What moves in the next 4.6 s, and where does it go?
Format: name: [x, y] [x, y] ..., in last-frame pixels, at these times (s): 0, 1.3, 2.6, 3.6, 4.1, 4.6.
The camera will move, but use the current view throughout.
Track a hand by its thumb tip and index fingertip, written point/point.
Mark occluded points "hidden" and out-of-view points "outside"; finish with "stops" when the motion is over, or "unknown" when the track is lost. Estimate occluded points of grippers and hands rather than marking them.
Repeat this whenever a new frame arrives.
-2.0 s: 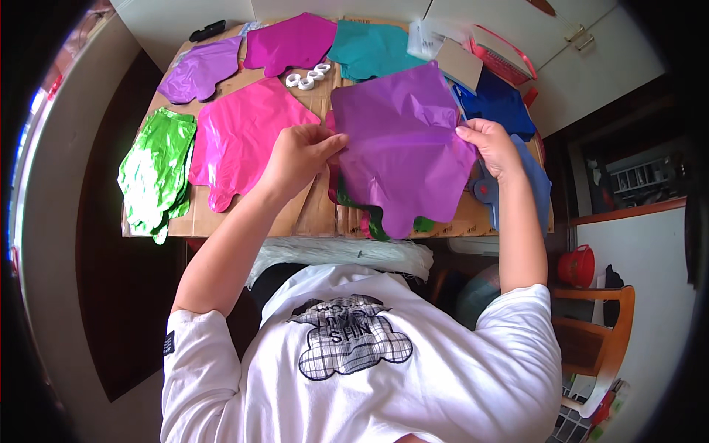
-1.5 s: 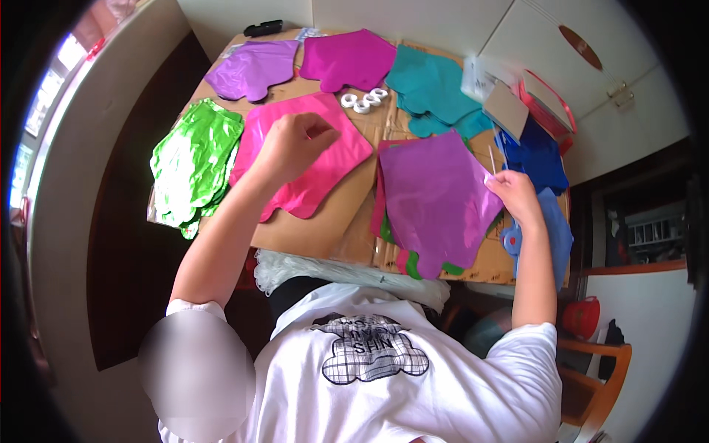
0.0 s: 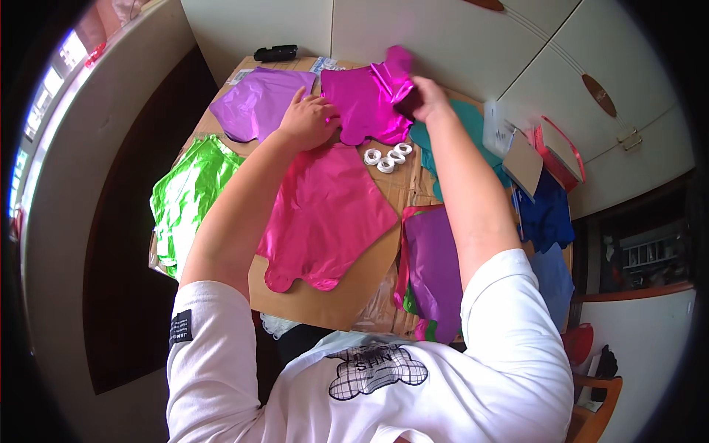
magenta foil balloon: [368, 100] [482, 284] [484, 283] [484, 283] hidden hidden
teal foil balloon: [465, 127] [465, 127] [446, 142] [454, 250] [452, 256] [451, 273]
left hand: [337, 121]/[335, 112] [349, 107]/[346, 93] [434, 137]/[436, 123] [452, 188]/[454, 175] [433, 248]/[445, 237] [546, 227]/[545, 214]
right hand: [407, 73]/[399, 74] [446, 266]/[454, 265] [444, 125]/[443, 128] [427, 285]/[436, 279] [518, 258]/[518, 259] [559, 229]/[559, 229]

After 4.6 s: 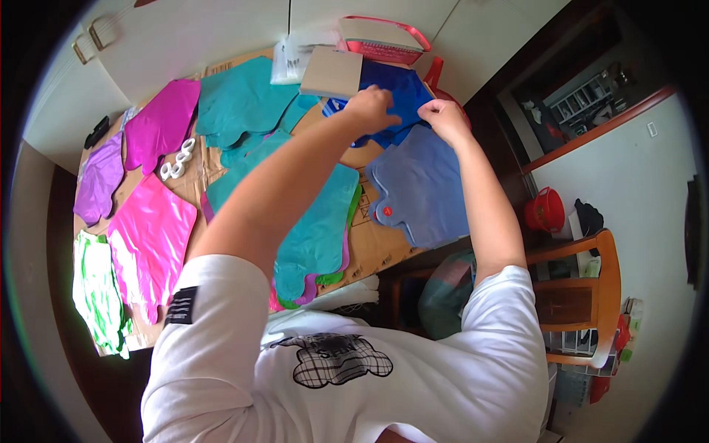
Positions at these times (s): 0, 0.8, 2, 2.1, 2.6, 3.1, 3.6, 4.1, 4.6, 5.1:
dark blue foil balloon: [393, 97] [393, 94] [395, 110] [395, 108] [393, 102] [397, 82] [342, 135] [262, 231] [269, 215] [272, 209]
left hand: [396, 116]/[389, 105] [398, 131]/[392, 123] [392, 101]/[381, 99] [389, 99]/[380, 97] [385, 90]/[372, 91] [391, 44]/[379, 44] [323, 122]/[320, 97] [342, 250]/[340, 244] [348, 257]/[328, 241] [446, 226]/[441, 212]
right hand: [420, 110]/[422, 111] [421, 89]/[414, 96] [412, 120]/[414, 119] [412, 116]/[414, 114] [401, 105]/[414, 95] [379, 108]/[385, 93] [386, 107]/[395, 86] [335, 161]/[346, 160] [332, 161]/[326, 151] [447, 156]/[447, 157]

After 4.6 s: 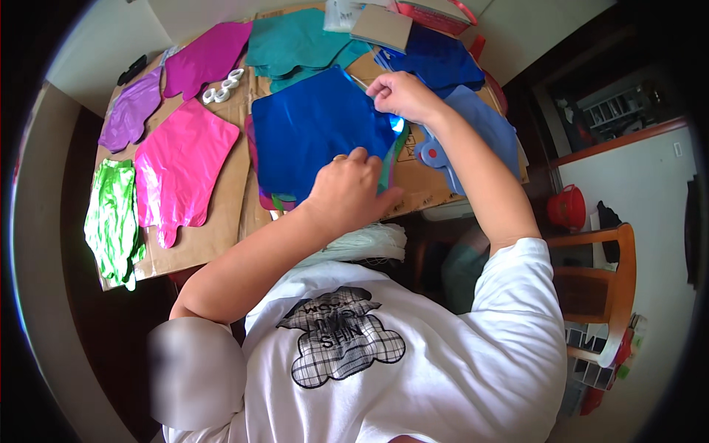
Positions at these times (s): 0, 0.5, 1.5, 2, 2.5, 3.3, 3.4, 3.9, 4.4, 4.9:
light blue foil balloon: [479, 135] [479, 135] [477, 78] [460, 53] [414, 26] [435, 81] [415, 71] [284, 80] [250, 109] [264, 54]
light blue foil balloon: hidden hidden hidden hidden hidden [460, 93] [465, 60] [474, 138] [481, 128] [464, 138]
left hand: [388, 190]/[369, 172] [483, 175]/[479, 162] [450, 75]/[455, 84] [431, 46]/[438, 55] [381, 4]/[392, 9] [434, 73]/[432, 74] [408, 55]/[415, 63] [195, 62]/[197, 57] [202, 109]/[191, 85] [270, 106]/[266, 52]
right hand: [377, 102]/[371, 94] [487, 111]/[487, 113] [480, 173]/[487, 155] [492, 120]/[498, 115] [437, 120]/[459, 93] [418, 95]/[428, 94] [416, 98]/[429, 97] [511, 160]/[507, 163] [508, 153]/[505, 164] [493, 119]/[501, 121]

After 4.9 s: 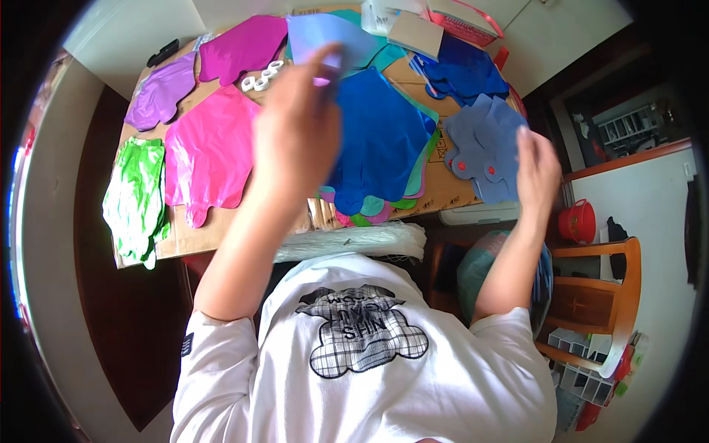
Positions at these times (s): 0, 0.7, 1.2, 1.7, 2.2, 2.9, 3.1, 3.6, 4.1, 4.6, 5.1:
light blue foil balloon: [330, 47] [359, 130] [349, 147] [353, 166] [357, 165] [361, 165] [361, 165] [363, 169] [361, 179] stops
left hand: [328, 95]/[332, 45] [323, 230]/[322, 219] [339, 202]/[374, 222] [377, 215]/[406, 215] [385, 220]/[392, 229] [376, 219]/[387, 235] [380, 223]/[392, 235] [382, 235]/[392, 240] [362, 233]/[393, 254] [375, 225]/[390, 235] [338, 220]/[378, 235]
right hand: [520, 129]/[525, 132] [400, 100]/[394, 90] [388, 114]/[379, 76] [383, 124]/[371, 86] [392, 105]/[391, 83] [411, 66]/[421, 66] [406, 53]/[418, 53] [435, 170]/[446, 170] [418, 206]/[412, 211] [414, 231]/[426, 238] [379, 270]/[370, 234]

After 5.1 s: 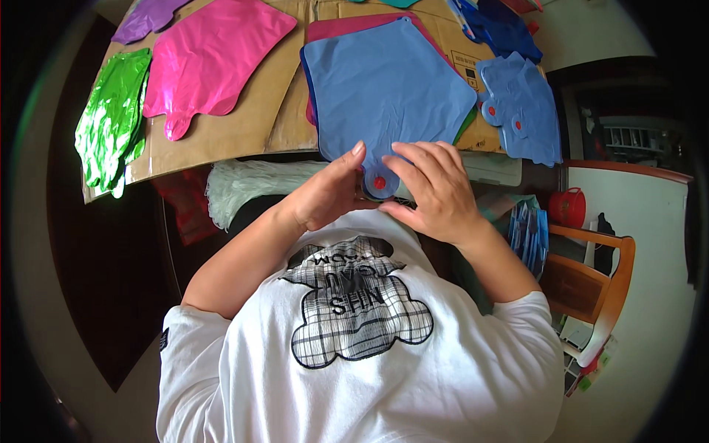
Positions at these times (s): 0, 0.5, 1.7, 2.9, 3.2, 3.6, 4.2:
light blue foil balloon: [385, 94] [384, 95] [386, 90] [382, 102] [381, 117] [377, 115] [377, 105]
green foil balloon: [468, 122] [466, 125] [466, 118] [469, 125] [473, 136] [461, 140] hidden
pink foil balloon: [338, 27] [338, 27] [312, 110] [301, 140] [293, 153] [291, 124] [289, 91]
left hand: [356, 137]/[395, 165] [352, 155]/[384, 165] [364, 173]/[388, 180] [376, 171]/[386, 179] [366, 186]/[375, 198] [375, 192]/[384, 201] [393, 183]/[403, 188]
right hand: [392, 206]/[392, 160] [404, 175]/[406, 160] [389, 185]/[388, 161] [428, 183]/[441, 175] [484, 112]/[461, 125] [407, 44]/[405, 48] [375, 14]/[371, 22]

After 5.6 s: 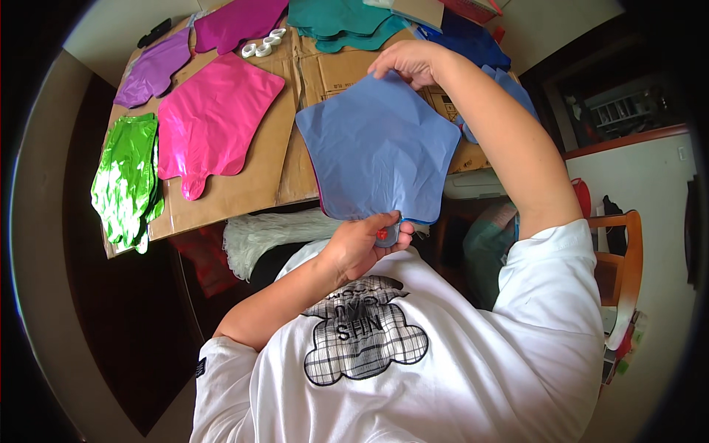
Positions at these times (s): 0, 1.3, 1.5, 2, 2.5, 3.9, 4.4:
right hand: [372, 73]/[367, 75] [385, 71]/[372, 64] [372, 63]/[366, 59] [368, 64]/[364, 61] [369, 66]/[366, 69] [377, 68]/[376, 74] [390, 80]/[385, 81]

